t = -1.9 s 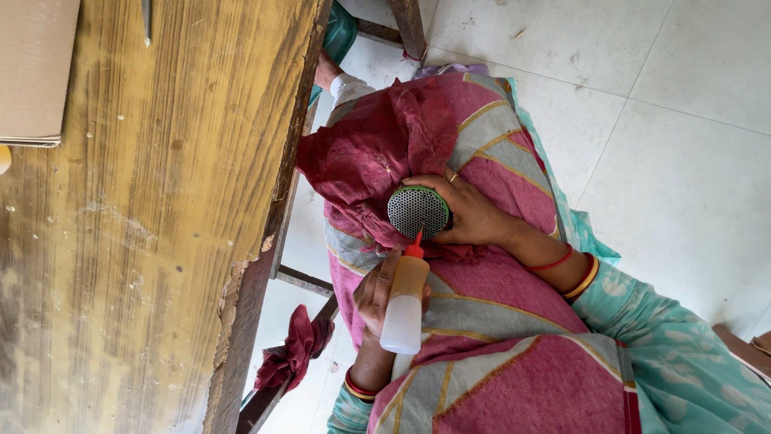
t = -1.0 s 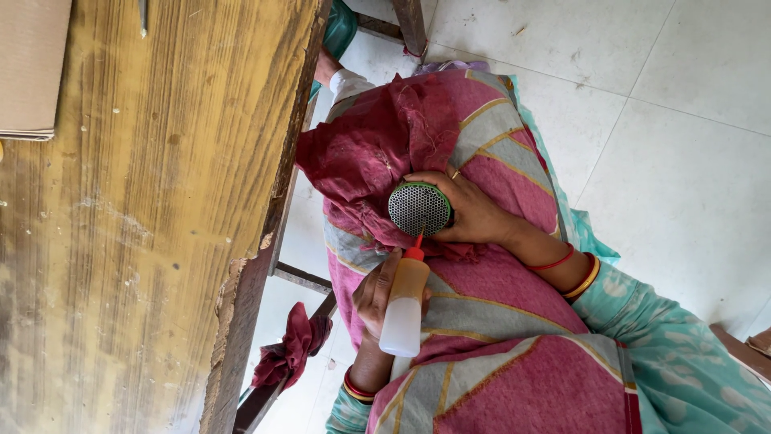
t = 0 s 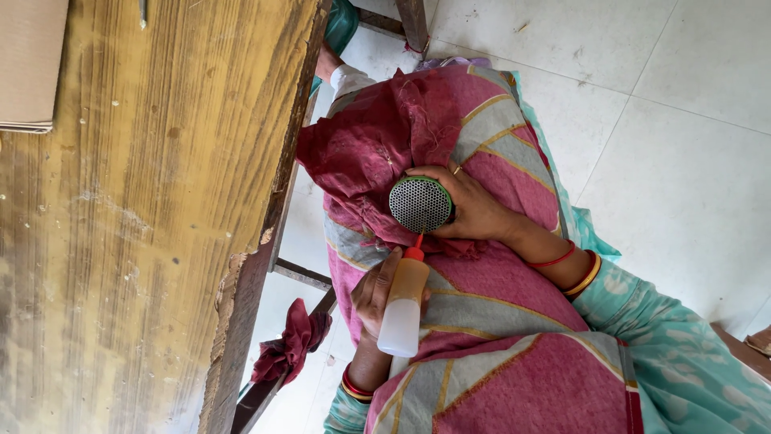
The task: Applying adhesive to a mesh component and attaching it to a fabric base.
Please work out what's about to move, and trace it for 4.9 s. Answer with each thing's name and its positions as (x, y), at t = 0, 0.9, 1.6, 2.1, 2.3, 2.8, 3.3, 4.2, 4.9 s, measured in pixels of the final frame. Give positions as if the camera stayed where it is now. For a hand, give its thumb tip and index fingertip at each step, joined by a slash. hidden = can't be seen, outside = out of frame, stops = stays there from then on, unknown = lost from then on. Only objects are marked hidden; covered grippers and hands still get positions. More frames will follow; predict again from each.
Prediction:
glue bottle with red nozzle: (404, 303) (338, 214) (367, 207) (342, 226) (345, 232) (354, 256) (360, 250) (404, 292) (410, 293)
round mesh component with green band: (420, 204) (425, 226) (429, 241) (427, 230) (429, 221) (434, 216) (433, 224) (426, 226) (427, 227)
left hand: (430, 282)/(393, 252) (342, 208)/(357, 190) (373, 200)/(394, 195) (336, 220)/(371, 199) (342, 229)/(374, 204) (360, 251)/(373, 216) (367, 246)/(380, 215) (434, 274)/(397, 237) (437, 272)/(400, 240)
right hand: (429, 234)/(411, 171) (435, 269)/(407, 194) (437, 174)/(433, 157) (448, 238)/(434, 174) (430, 267)/(423, 182) (427, 248)/(435, 184) (434, 266)/(420, 197) (431, 250)/(424, 196) (431, 252)/(425, 197)

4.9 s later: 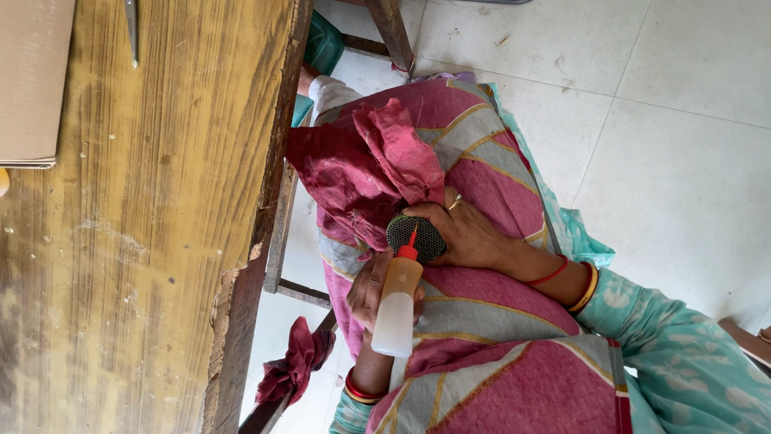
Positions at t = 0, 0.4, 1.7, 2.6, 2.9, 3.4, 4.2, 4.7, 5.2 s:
glue bottle with red nozzle: (398, 303) (400, 304) (401, 309) (400, 309) (400, 313) (402, 314) (399, 319) stops
left hand: (422, 281)/(386, 252) (426, 283)/(388, 254) (428, 288)/(391, 257) (427, 289)/(390, 257) (426, 294)/(390, 261) (428, 295)/(390, 261) (427, 299)/(390, 265) stops

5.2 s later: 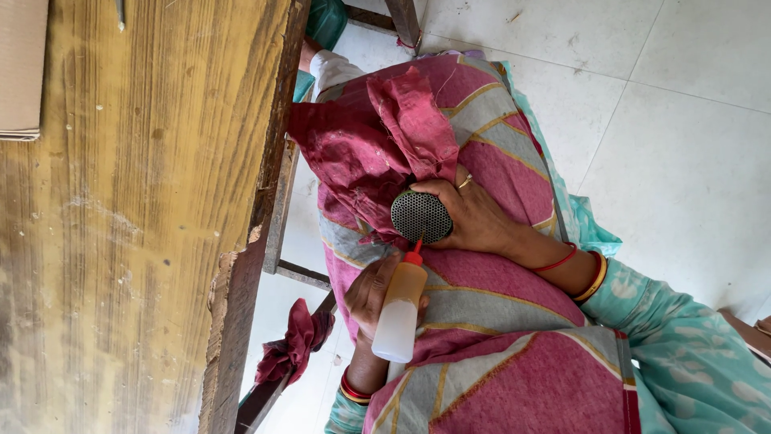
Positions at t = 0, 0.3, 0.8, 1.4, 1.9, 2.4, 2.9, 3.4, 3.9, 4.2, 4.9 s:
glue bottle with red nozzle: (401, 309) (399, 312) (401, 309) (398, 314) (397, 318) (397, 316) (412, 301) (411, 300) (403, 291) stops
left hand: (431, 291)/(393, 255) (431, 295)/(391, 257) (431, 291)/(393, 257) (429, 297)/(393, 262) (429, 300)/(392, 265) (428, 299)/(396, 264) (439, 281)/(404, 247) (441, 284)/(404, 247) (426, 270)/(389, 235) stops

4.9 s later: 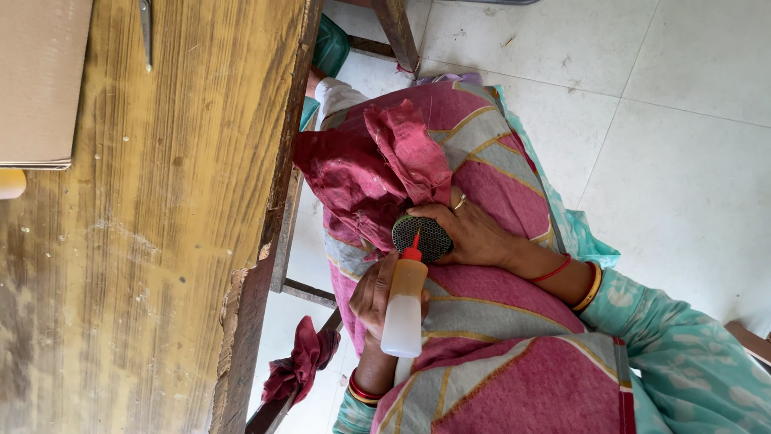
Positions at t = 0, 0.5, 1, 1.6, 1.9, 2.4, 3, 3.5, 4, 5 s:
glue bottle with red nozzle: (405, 304) (405, 305) (405, 308) (405, 312) (405, 311) (404, 315) (406, 315) (404, 315) stops
left hand: (428, 283)/(393, 253) (430, 286)/(391, 254) (429, 287)/(391, 256) (429, 292)/(393, 260) (429, 290)/(392, 259) (431, 295)/(393, 261) (431, 296)/(394, 266) (429, 296)/(393, 264) (428, 297)/(391, 266) (428, 301)/(395, 273)

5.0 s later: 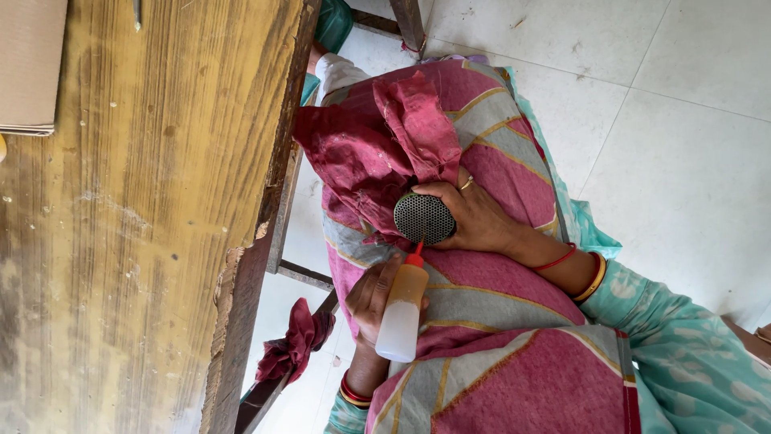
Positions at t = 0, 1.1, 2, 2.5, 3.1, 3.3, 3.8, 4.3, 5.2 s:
glue bottle with red nozzle: (404, 309) (399, 314) (400, 320) (386, 321) (363, 226) (368, 216) (354, 230) (346, 239) (379, 289)
round mesh component with green band: (424, 216) (424, 216) (424, 215) (423, 216) (421, 240) (421, 240) (428, 238) (415, 215) (425, 222)
crumpled maroon rag: (378, 145) (378, 145) (378, 145) (378, 145) (367, 167) (369, 154) (380, 149) stops
left hand: (430, 290)/(397, 260) (427, 297)/(393, 264) (429, 300)/(395, 264) (420, 303)/(386, 260) (364, 219)/(384, 205) (374, 210)/(394, 206) (352, 223)/(382, 195) (342, 234)/(367, 210) (408, 281)/(379, 239)
right hand: (429, 248)/(418, 189) (427, 245)/(420, 184) (427, 243)/(421, 183) (424, 247)/(418, 184) (428, 207)/(423, 166) (435, 185)/(429, 170) (446, 269)/(421, 190) (433, 236)/(417, 173) (440, 258)/(408, 192)

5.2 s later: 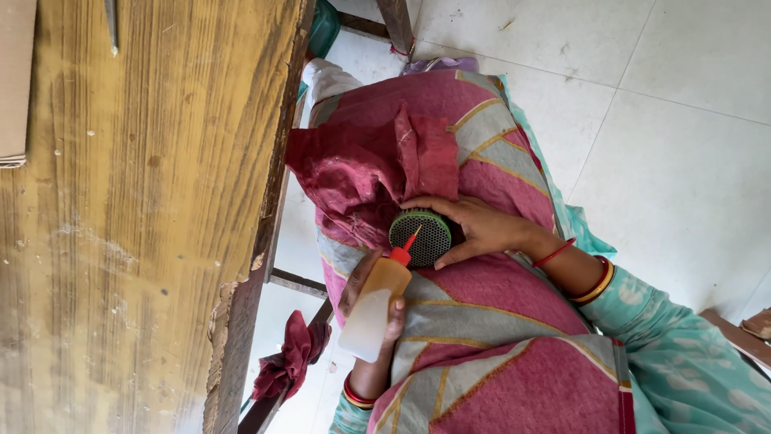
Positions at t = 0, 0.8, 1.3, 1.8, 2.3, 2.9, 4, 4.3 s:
glue bottle with red nozzle: (376, 305) (397, 310) (398, 315) stops
left hand: (405, 297)/(375, 254) (421, 290)/(386, 255) (425, 297)/(387, 261) (426, 299)/(389, 261) (426, 301)/(388, 263) (424, 299)/(386, 263) stops

